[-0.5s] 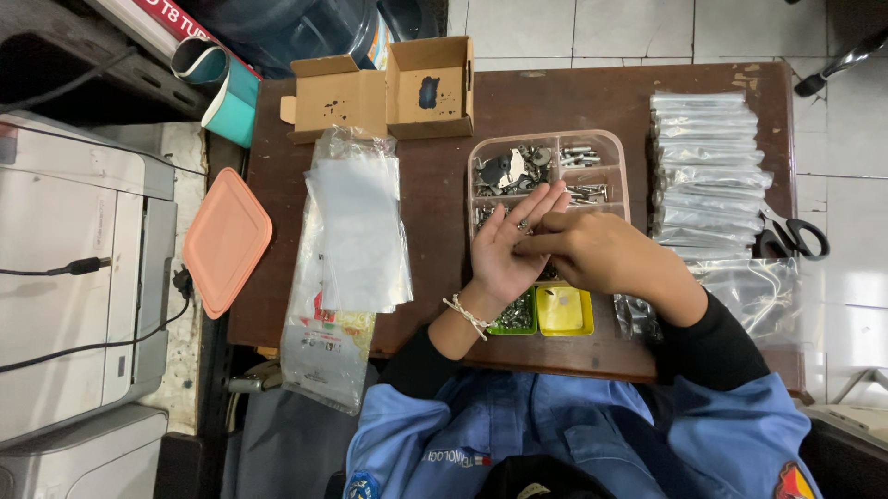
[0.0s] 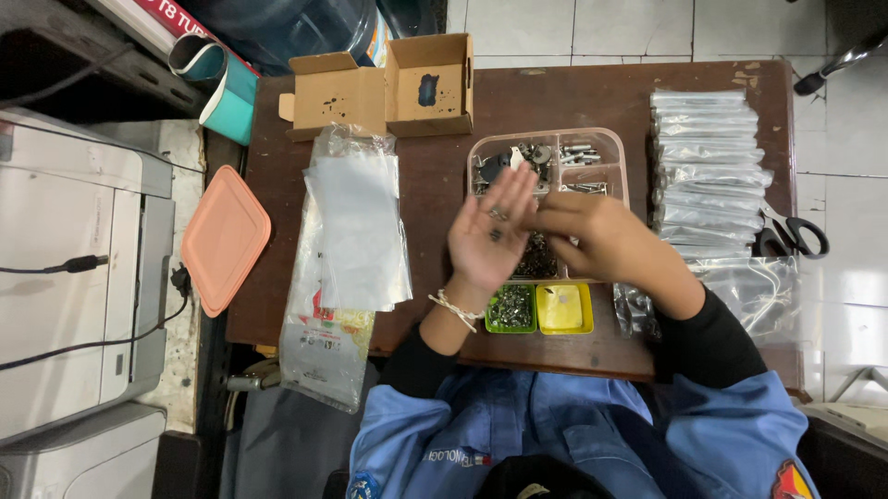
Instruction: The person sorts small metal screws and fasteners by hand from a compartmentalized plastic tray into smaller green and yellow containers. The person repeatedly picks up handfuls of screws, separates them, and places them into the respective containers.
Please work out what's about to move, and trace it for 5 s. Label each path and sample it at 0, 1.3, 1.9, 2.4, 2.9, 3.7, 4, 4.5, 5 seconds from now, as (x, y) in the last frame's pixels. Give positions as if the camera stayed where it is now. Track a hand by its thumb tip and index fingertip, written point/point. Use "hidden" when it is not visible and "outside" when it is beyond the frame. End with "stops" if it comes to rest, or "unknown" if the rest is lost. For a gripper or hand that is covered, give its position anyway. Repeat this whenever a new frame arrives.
handful of small metal screws: (497, 225) (512, 245) (456, 217) (465, 219) (465, 218) (499, 234) (520, 261) (559, 309) (559, 309)
left hand: (470, 196)/(510, 170) (494, 203)/(532, 184) (431, 190)/(453, 160) (444, 192)/(467, 164) (443, 192)/(466, 164) (482, 202)/(514, 180) (515, 210)/(517, 245) (580, 268)/(614, 249) (571, 269)/(601, 263)
right hand: (550, 237)/(537, 242) (516, 239)/(501, 233) (542, 225)/(540, 220) (519, 248)/(516, 246) (517, 242)/(518, 239) (517, 241)/(510, 236) (556, 219)/(550, 206) (626, 200)/(622, 201) (632, 187)/(625, 189)

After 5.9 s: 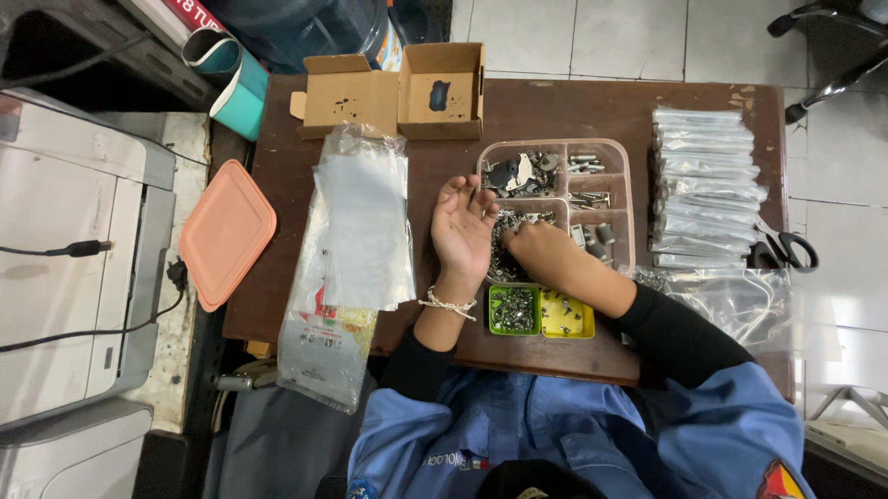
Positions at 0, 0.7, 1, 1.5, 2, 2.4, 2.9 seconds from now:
left hand: (455, 197)/(459, 185) (491, 196)/(521, 181) (493, 193)/(524, 175) (488, 192)/(523, 175) (488, 196)/(527, 177) (489, 202)/(522, 186) (489, 196)/(529, 176)
right hand: (526, 246)/(517, 243) (508, 225)/(499, 227) (519, 218)/(502, 221) (522, 216)/(504, 209) (527, 226)/(524, 218) (528, 230)/(527, 225) (553, 206)/(554, 205)

